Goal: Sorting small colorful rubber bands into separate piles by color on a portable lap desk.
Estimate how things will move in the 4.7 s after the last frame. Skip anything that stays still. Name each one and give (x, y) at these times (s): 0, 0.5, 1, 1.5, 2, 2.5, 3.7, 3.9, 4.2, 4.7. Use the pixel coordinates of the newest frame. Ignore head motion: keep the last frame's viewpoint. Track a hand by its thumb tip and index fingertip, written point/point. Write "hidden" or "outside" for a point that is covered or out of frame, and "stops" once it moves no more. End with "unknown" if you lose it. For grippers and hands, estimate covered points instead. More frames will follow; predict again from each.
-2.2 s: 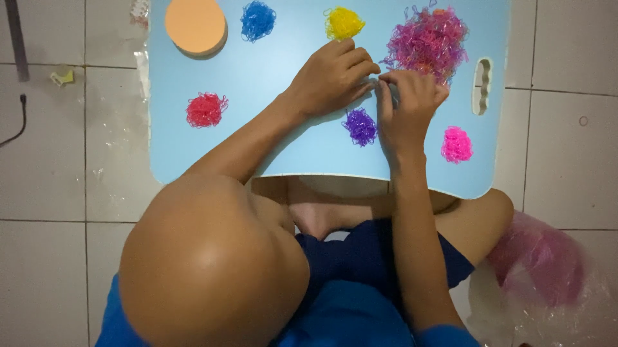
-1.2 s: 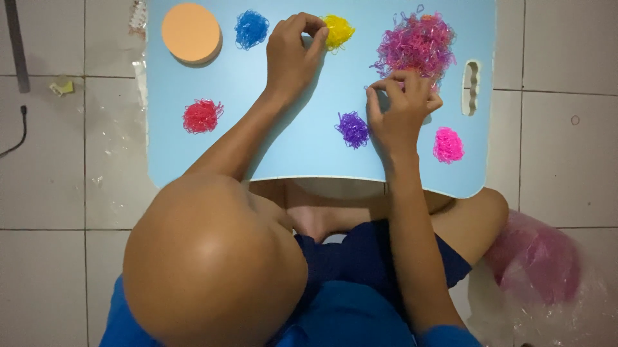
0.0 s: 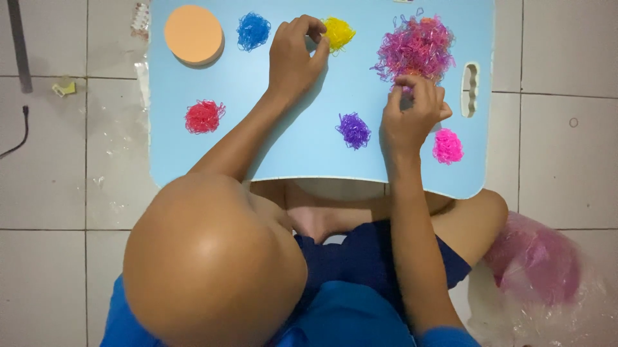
pink rubber band: (398, 87) (396, 88) (395, 89) (386, 93) (382, 91) (385, 92) (455, 131) hidden hidden hidden
left hand: (325, 39)/(322, 31) (337, 52)/(334, 47) (345, 71)/(345, 65) (344, 71)/(345, 67) (345, 75)/(347, 70) (350, 96)/(370, 75) (350, 99)/(361, 78) (351, 98)/(361, 77) (352, 99)/(361, 77) (350, 98)/(364, 82)
right hand: (399, 86)/(394, 79) (400, 85)/(397, 76) (408, 92)/(403, 83) (388, 98)/(381, 88) (383, 97)/(378, 88) (381, 98)/(384, 85) (460, 138)/(456, 130) (434, 135)/(449, 117) (434, 137)/(438, 131) (433, 137)/(436, 130)

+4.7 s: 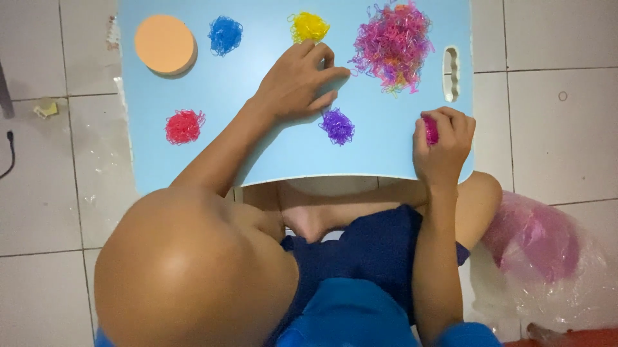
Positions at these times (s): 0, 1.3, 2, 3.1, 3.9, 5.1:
left hand: (332, 89)/(344, 71) (334, 91)/(344, 70) (335, 90)/(350, 71) (334, 92)/(352, 61) (335, 89)/(348, 59) (332, 90)/(341, 64)
right hand: (420, 122)/(423, 115) (418, 123)/(430, 108) (414, 122)/(424, 108) (371, 94)/(374, 73) (368, 96)/(366, 97) (373, 95)/(377, 74)

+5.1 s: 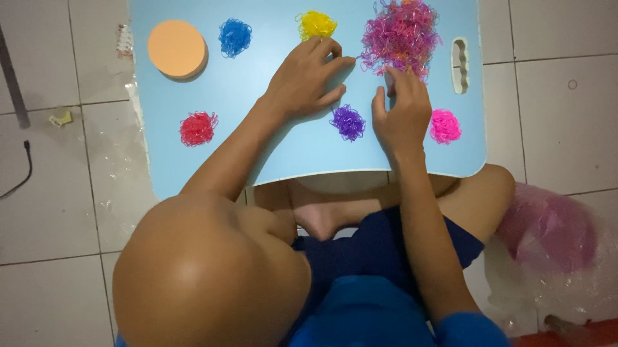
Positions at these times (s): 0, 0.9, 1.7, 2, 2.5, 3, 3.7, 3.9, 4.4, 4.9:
red rubber band: hidden (374, 75) (348, 87) (345, 79) (194, 96) hidden hidden hidden hidden hidden
blue rubber band: hidden hidden hidden hidden hidden hidden hidden hidden (364, 49) (353, 65)
left hand: (342, 87)/(351, 60) (340, 87)/(352, 63) (345, 80)/(343, 76) (342, 73)/(342, 70) (184, 102)/(187, 93) (223, 125)/(215, 103) (346, 89)/(351, 83) (348, 70)/(352, 71) (346, 66)/(359, 44) (347, 69)/(350, 66)
right hand: (384, 90)/(387, 69) (382, 83)/(382, 79) (366, 87)/(367, 84) (372, 84)/(370, 78) (368, 81)/(370, 76) (388, 82)/(379, 70) (423, 90)/(411, 66) (398, 77)/(397, 66) (362, 86)/(367, 63) (360, 88)/(373, 61)

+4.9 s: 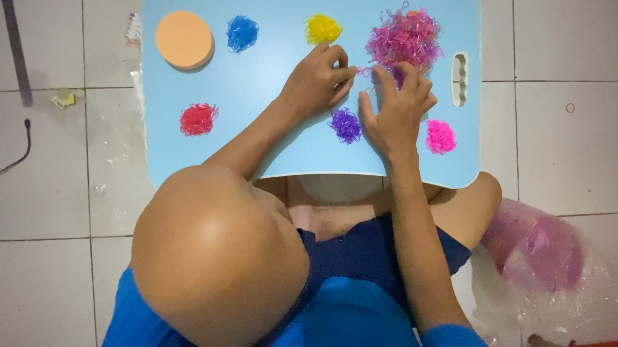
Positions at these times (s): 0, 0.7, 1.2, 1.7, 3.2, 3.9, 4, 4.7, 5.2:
left hand: (350, 75)/(353, 73) (348, 75)/(347, 71) (284, 17)/(287, 18) (296, 34)/(294, 33) (366, 81)/(375, 73) (370, 96)/(379, 83) (370, 94)/(381, 78) (372, 103)/(383, 82) (367, 97)/(382, 72)
right hand: (361, 93)/(375, 69) (359, 94)/(369, 67) (360, 95)/(376, 67) (367, 94)/(380, 65) (395, 88)/(390, 79) (390, 93)/(388, 85) (395, 93)/(392, 82) (388, 98)/(385, 94) (385, 98)/(390, 83)

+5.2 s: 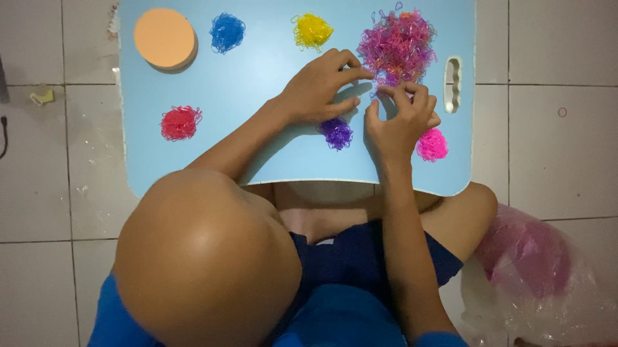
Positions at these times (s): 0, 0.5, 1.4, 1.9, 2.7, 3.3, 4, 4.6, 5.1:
small translucent rubber band: hidden hidden hidden (375, 94) (368, 93) (366, 95) (214, 9) hidden hidden
left hand: (355, 101)/(370, 76) (353, 105)/(375, 82) (355, 104)/(369, 94) (356, 98)/(368, 90) (351, 95)/(357, 90) (362, 100)/(356, 96) (208, 9)/(204, 4) (337, 89)/(344, 83) (345, 92)/(359, 77)
right hand: (373, 102)/(378, 88) (375, 104)/(373, 99) (378, 103)/(375, 98) (377, 104)/(372, 102) (374, 102)/(373, 100) (367, 93)/(363, 94) (364, 96)/(370, 85) (372, 97)/(379, 83) (371, 91)/(375, 88)

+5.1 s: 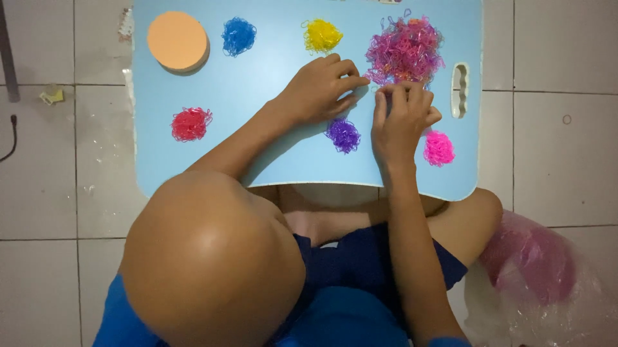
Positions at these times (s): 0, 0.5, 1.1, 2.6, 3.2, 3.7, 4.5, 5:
yellow rubber band: hidden (375, 87) hidden (302, 28) (304, 27) stops
left hand: (352, 95)/(365, 79) (360, 91)/(367, 89) (336, 55)/(337, 52) (293, 25)/(296, 25) (287, 32)/(290, 32) (286, 35)/(289, 35) (303, 33)/(304, 30) (302, 27)/(302, 25)

